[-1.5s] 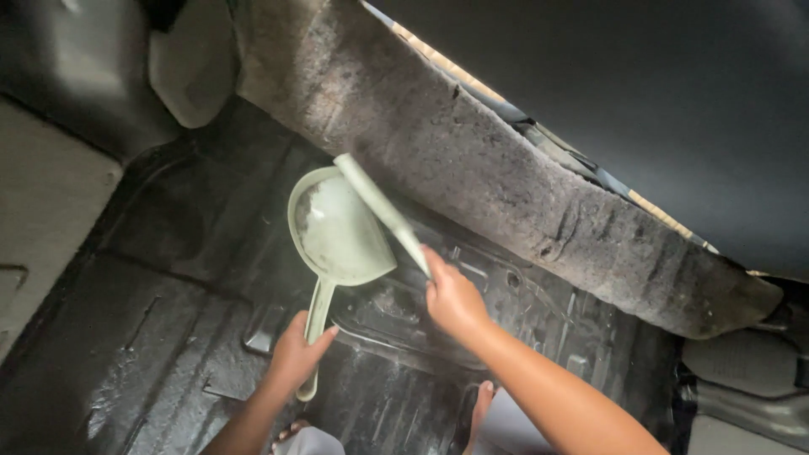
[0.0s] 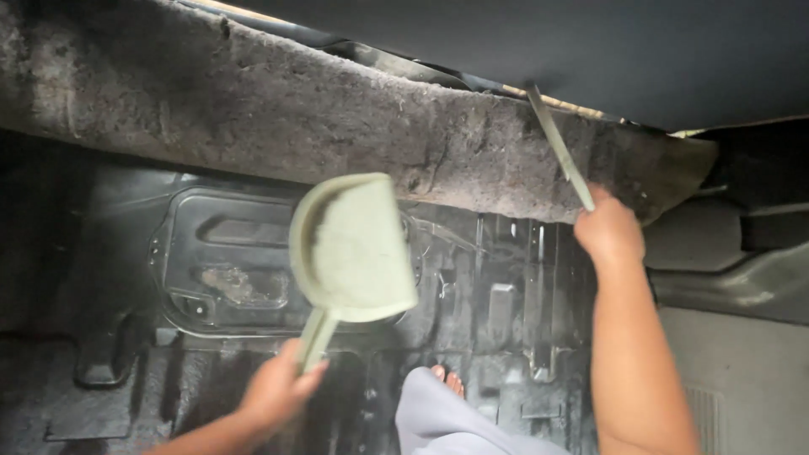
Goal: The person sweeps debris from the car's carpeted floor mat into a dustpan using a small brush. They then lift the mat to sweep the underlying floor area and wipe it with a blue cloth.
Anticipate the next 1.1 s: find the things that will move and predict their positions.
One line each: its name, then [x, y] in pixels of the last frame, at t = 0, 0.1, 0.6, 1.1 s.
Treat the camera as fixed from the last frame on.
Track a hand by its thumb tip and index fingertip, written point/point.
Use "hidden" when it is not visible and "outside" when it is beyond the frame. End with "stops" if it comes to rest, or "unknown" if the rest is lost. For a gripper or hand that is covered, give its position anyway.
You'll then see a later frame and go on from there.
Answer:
pale green dustpan: [350, 259] [383, 265] [368, 264] [372, 238]
pale green hand brush: [562, 150] [540, 162] [475, 172] [459, 173]
left hand: [321, 369]/[311, 354] [367, 368]/[351, 362] [402, 348]/[386, 366] [444, 314]/[426, 313]
right hand: [583, 215]/[577, 189] [559, 221]/[554, 199] [527, 217]/[514, 197] [512, 227]/[504, 202]

